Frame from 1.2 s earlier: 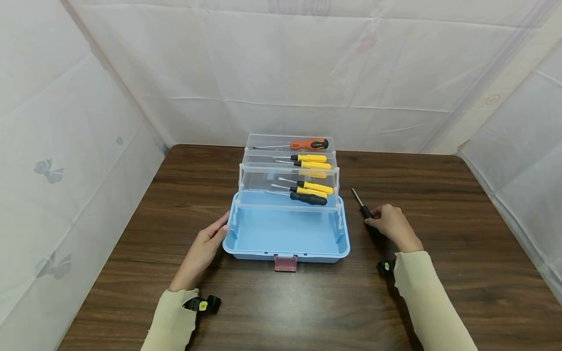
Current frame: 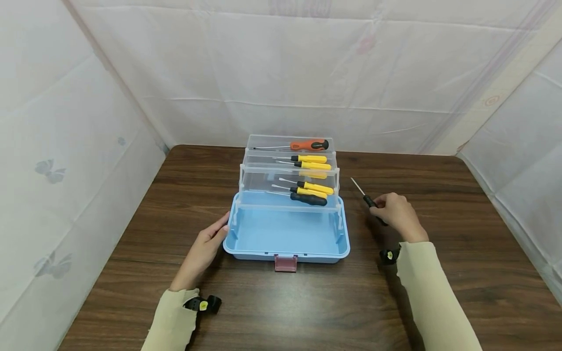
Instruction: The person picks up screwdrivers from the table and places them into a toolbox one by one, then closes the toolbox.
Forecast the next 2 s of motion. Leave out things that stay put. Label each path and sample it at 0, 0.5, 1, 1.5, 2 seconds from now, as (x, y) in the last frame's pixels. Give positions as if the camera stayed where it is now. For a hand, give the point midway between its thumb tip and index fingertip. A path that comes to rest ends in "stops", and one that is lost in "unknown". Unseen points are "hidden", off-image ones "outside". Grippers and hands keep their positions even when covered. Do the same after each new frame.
black-handled screwdriver: (369, 201) (370, 189) (371, 174) (363, 157) hidden
right hand: (367, 208) (368, 198) (368, 182) (361, 165) unknown

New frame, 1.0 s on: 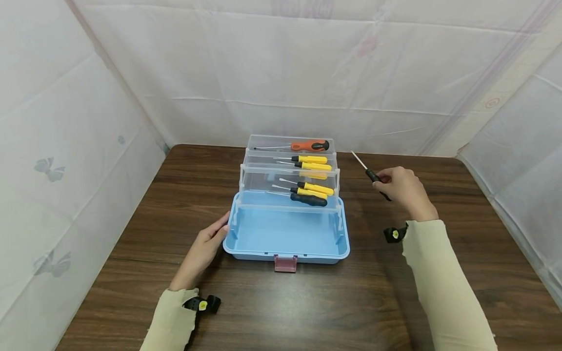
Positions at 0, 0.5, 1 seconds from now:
black-handled screwdriver: (371, 175) (363, 158) hidden
right hand: (369, 183) (361, 166) unknown

